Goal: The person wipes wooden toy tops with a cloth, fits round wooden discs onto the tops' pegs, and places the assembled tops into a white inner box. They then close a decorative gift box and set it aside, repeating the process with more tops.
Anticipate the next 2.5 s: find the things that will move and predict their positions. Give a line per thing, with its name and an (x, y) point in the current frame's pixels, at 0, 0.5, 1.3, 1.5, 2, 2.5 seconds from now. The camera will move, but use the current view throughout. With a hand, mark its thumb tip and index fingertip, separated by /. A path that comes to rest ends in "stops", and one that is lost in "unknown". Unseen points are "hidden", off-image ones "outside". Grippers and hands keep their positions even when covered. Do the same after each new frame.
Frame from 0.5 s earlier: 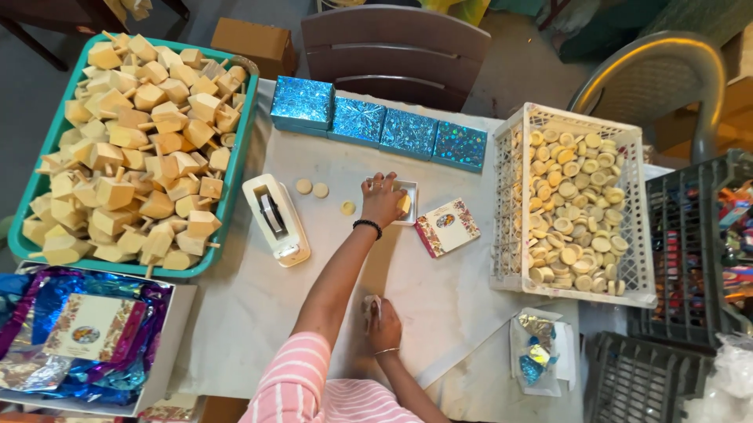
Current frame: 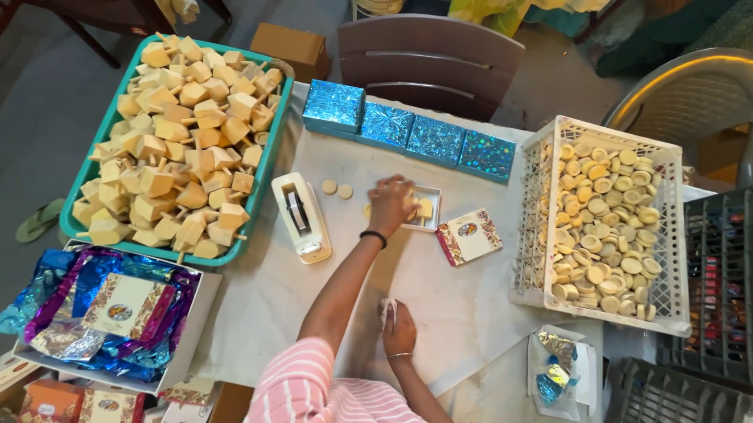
round wooden disc: (367, 211) (393, 208) (434, 202) (431, 198) (428, 200) (418, 212)
left hand: (412, 209)/(408, 187) (371, 214)/(375, 202) (435, 210)/(435, 196) (434, 208)/(433, 192) (431, 209)/(431, 190) (397, 227)/(403, 226)

